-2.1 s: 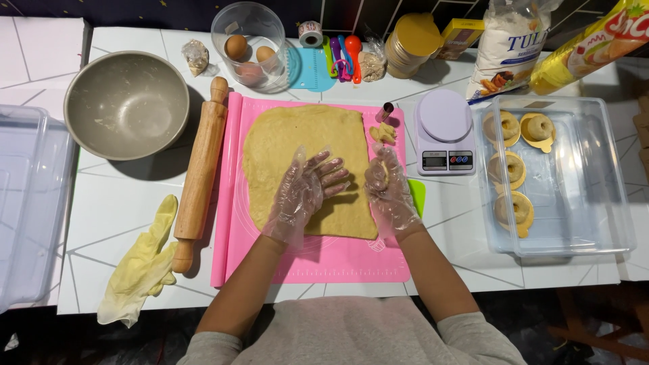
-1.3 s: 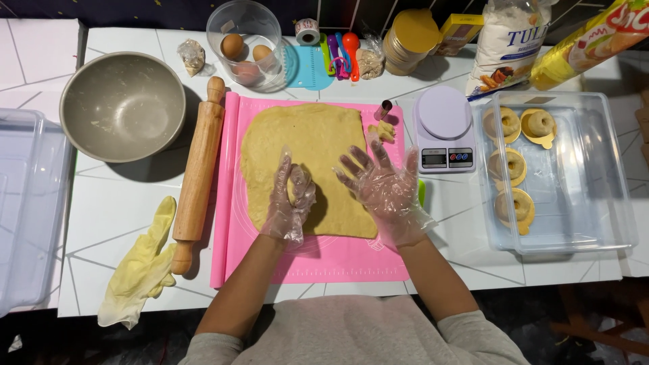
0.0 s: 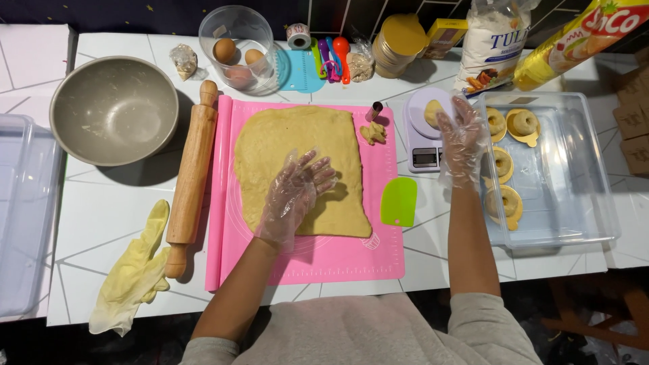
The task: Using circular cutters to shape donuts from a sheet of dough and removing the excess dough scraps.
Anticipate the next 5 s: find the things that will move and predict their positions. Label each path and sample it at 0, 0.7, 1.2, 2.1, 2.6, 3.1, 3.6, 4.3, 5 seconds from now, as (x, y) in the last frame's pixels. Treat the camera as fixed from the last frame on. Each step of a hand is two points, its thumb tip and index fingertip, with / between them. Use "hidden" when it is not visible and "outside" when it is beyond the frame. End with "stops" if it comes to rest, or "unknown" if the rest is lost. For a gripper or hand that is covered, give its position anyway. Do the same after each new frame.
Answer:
dough ball: (434, 113) (433, 110) (433, 110) (373, 164) stops
left hand: (292, 158)/(312, 152) (290, 159)/(302, 162) (291, 160)/(298, 165) (347, 185)/(341, 180) (391, 229)/(382, 211) (384, 229)/(372, 195) (388, 224)/(374, 194) (380, 215)/(369, 184) (374, 215)/(372, 187)
right hand: (444, 111)/(460, 99) (497, 138)/(483, 149) (450, 124)/(461, 114) (376, 170)/(379, 152) (426, 192)/(424, 181) (412, 185)/(410, 178) (422, 199)/(410, 197) (409, 189)/(402, 181) (388, 185)/(392, 173)

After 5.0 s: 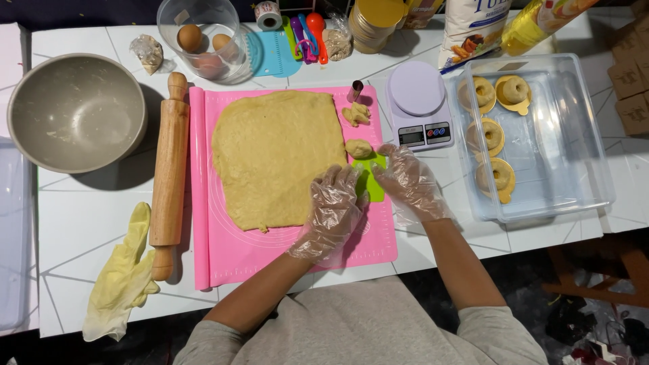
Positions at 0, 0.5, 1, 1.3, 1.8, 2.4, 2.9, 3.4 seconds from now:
green plastic dough scraper: (371, 178) (371, 183) (377, 187) (378, 185) (376, 173) (376, 177) (378, 175) (384, 171)
left hand: (363, 200)/(358, 171) (368, 206)/(359, 170) (369, 210)/(360, 169) (373, 203)/(363, 165) (360, 189)/(363, 179) (359, 195)/(362, 174) (367, 197)/(356, 188) (358, 160)/(351, 151)
right hand: (374, 168)/(378, 155) (374, 166)/(384, 161) (385, 192)/(390, 170) (377, 213)/(392, 173) (383, 186)/(381, 162) (413, 183)/(403, 177) (394, 179)/(389, 170) (372, 175)/(375, 162)

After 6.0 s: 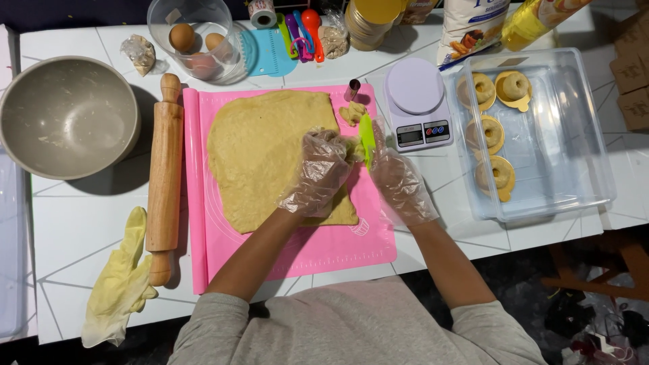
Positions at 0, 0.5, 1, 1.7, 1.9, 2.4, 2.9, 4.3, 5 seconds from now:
dough ball: (352, 150) (353, 151) (353, 152) (350, 150) (349, 149) (322, 137) (313, 141) (407, 89) (407, 89)
green plastic dough scraper: (367, 140) (371, 141) (376, 128) (365, 135) (373, 152) (391, 143) (376, 144) (368, 164) (368, 164)
left hand: (346, 157)/(341, 151) (341, 154)/(347, 152) (356, 163)/(350, 155) (361, 156)/(352, 147) (348, 153)/(344, 146) (330, 133)/(323, 126) (316, 141)/(310, 132) (293, 143)/(311, 139) (285, 145)/(293, 163)
right hand: (374, 140)/(384, 139) (389, 150)/(378, 134) (384, 135)/(388, 108) (395, 136)/(398, 111) (412, 141)/(413, 117) (403, 140)/(399, 123) (396, 144)/(393, 128) (463, 113)/(466, 109) (460, 124)/(464, 131)

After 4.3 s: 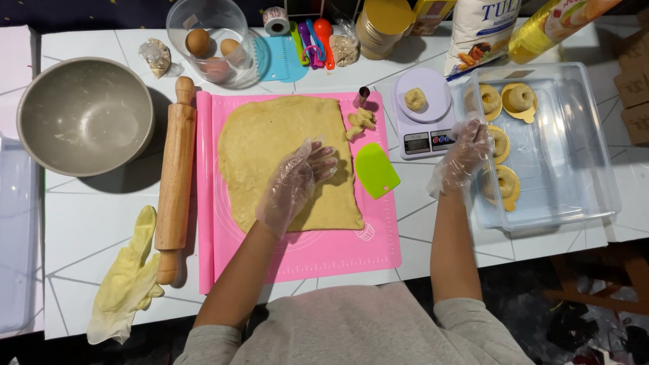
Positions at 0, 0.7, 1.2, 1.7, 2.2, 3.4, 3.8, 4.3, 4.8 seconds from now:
left hand: (305, 147)/(321, 144) (296, 148)/(303, 167) (310, 156)/(317, 158) (321, 150)/(333, 134) (357, 144)/(353, 149) (378, 210)/(371, 198) (369, 204)/(373, 190) (353, 192)/(358, 181) (355, 195)/(371, 185)
right hand: (470, 124)/(473, 120) (467, 134)/(471, 141) (381, 141)/(382, 136) (396, 172)/(397, 163) (385, 190)/(413, 172) (407, 191)/(400, 194) (411, 192)/(406, 182) (393, 192)/(386, 187) (402, 182)/(400, 175)

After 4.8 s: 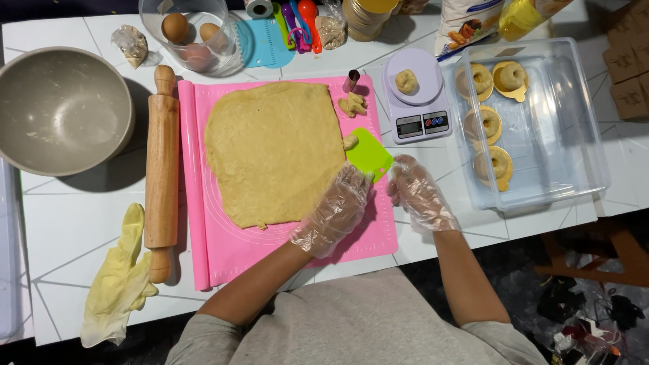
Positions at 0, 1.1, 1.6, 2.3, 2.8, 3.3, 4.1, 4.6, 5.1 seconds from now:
green plastic dough scraper: (369, 154) (367, 157) (393, 156) (365, 134) (368, 144) (373, 112) (389, 168) stops
small dough piece: (350, 142) (350, 142) (359, 146) (349, 147) (353, 150) (355, 150) (356, 150) (366, 161) (393, 138)
left hand: (346, 184)/(361, 174) (365, 198)/(356, 182) (365, 159)/(354, 147) (306, 140)/(335, 138) (341, 154)/(340, 151) (338, 154)/(339, 146) (364, 158)/(349, 157) (362, 165)/(351, 162) (367, 167)/(365, 157)
right hand: (393, 168)/(391, 161) (384, 158)/(389, 162) (404, 157)/(398, 151) (395, 166)/(389, 142) (397, 155)/(385, 146) (376, 120)/(379, 113) (404, 161)/(416, 152) (374, 152)/(369, 165) (400, 128)/(396, 135)

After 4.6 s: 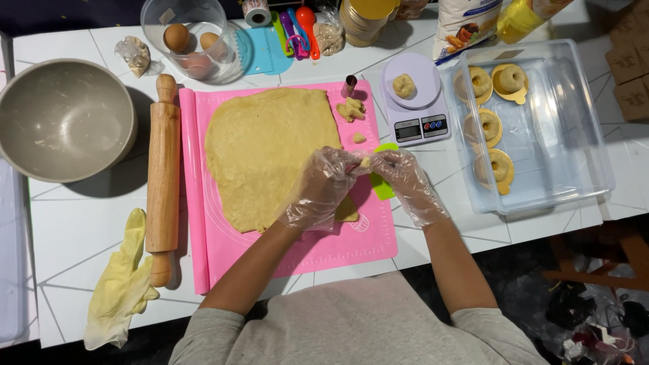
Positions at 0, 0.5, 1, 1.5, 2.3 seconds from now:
small dough piece: (365, 162) (391, 139) (417, 84) stops
left hand: (361, 166)/(351, 163) (365, 167)/(363, 158) (354, 169)/(350, 165) (321, 156)/(326, 171) (314, 163)/(315, 177)
right hand: (371, 153)/(367, 165) (397, 129)/(394, 136) (425, 72)/(430, 74) (460, 115)/(457, 129) (464, 127)/(479, 121)

